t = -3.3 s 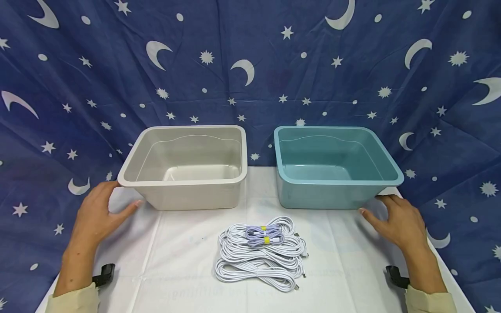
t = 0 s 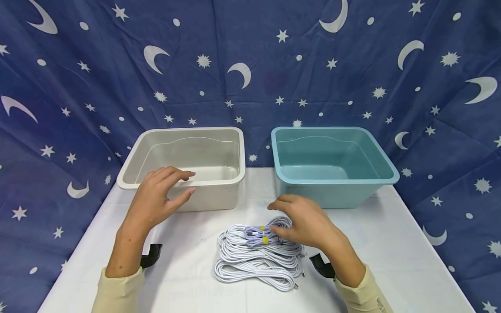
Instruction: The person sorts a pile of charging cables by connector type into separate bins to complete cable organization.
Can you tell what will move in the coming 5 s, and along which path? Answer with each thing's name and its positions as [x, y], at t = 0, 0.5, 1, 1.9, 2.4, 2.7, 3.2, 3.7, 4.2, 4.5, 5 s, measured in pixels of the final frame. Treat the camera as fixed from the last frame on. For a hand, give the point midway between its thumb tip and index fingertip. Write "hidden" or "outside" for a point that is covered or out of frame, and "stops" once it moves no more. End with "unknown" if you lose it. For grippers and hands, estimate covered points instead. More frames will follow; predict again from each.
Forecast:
small purple coiled cable: [263, 240] [263, 239] [263, 239] [255, 226] [249, 209] [244, 199] [240, 187] [229, 184] [227, 179] [231, 175] [231, 175]
right hand: [268, 221] [262, 236] [261, 240] [253, 226] [247, 210] [244, 201] [237, 188] [229, 181] [227, 178] [227, 180] [232, 187]

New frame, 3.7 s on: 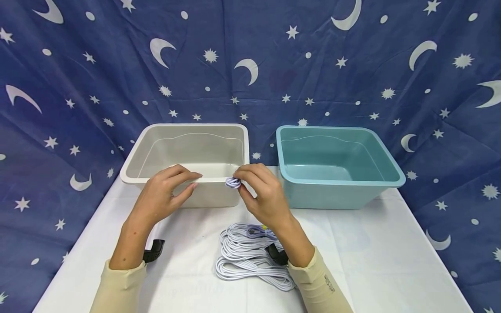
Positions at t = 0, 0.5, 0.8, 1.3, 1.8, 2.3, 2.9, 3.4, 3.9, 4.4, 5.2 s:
small purple coiled cable: [258, 232] [258, 232] [258, 232] [258, 232] [258, 232] [258, 232] [260, 232] [259, 232] [261, 230] [258, 223] [249, 202]
right hand: [235, 179] [232, 176] [232, 178] [237, 185] [244, 199] [253, 220] [265, 230] [265, 233] [266, 230] [257, 223] [247, 203]

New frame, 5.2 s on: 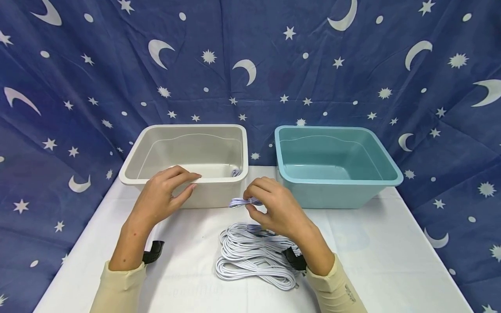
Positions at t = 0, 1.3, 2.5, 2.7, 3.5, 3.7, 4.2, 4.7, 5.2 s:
small purple coiled cable: [248, 202] [238, 177] [236, 172] stops
right hand: [246, 203] [237, 179] [229, 169] [231, 171] [247, 192] [250, 199] [257, 216] [264, 226] [264, 226]

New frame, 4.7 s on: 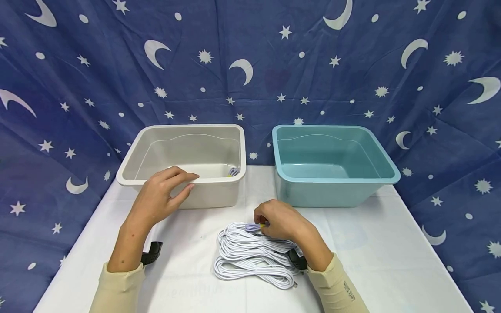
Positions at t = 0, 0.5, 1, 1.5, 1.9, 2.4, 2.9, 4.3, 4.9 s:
small purple coiled cable: [258, 227] [259, 227] [257, 223] [256, 217] [253, 213] [250, 204] [247, 195] [224, 172] [214, 166]
right hand: [262, 225] [262, 225] [259, 222] [255, 216] [252, 211] [251, 205] [247, 196] [228, 171] [220, 165]

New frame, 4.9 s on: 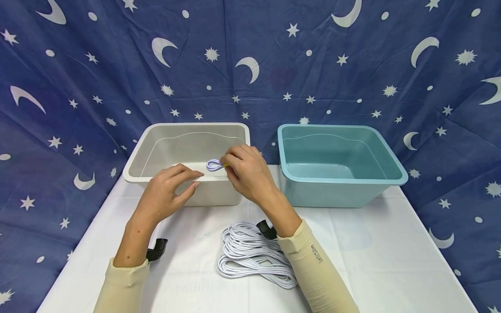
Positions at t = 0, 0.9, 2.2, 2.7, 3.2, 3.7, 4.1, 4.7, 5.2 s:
small purple coiled cable: [220, 164] [234, 174] [238, 171] stops
white coiled cable: [259, 242] [259, 242] [259, 242] [259, 242] [259, 242] [262, 242] [264, 241] [265, 242] [270, 238]
left hand: [199, 181] [200, 180] [219, 175] [254, 177] [278, 178] [293, 177] [298, 177] [295, 179] [295, 179]
right hand: [225, 164] [235, 174] [260, 208] [261, 222] [264, 235] [264, 242] [263, 241] [267, 244] [271, 237]

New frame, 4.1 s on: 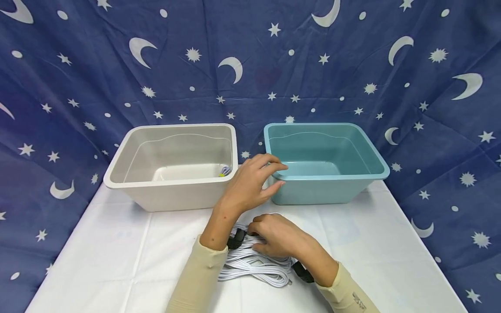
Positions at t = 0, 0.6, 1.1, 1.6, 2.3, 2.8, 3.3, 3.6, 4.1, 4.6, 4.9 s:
white coiled cable: [252, 242] [253, 243] [258, 239] [264, 238] [274, 237] [280, 235] [291, 222] [297, 213] [309, 191] [319, 179] [326, 170]
right hand: [252, 242] [256, 244] [260, 237] [265, 235] [280, 237] [283, 235] [290, 222] [295, 215] [308, 193] [321, 178] [325, 171]

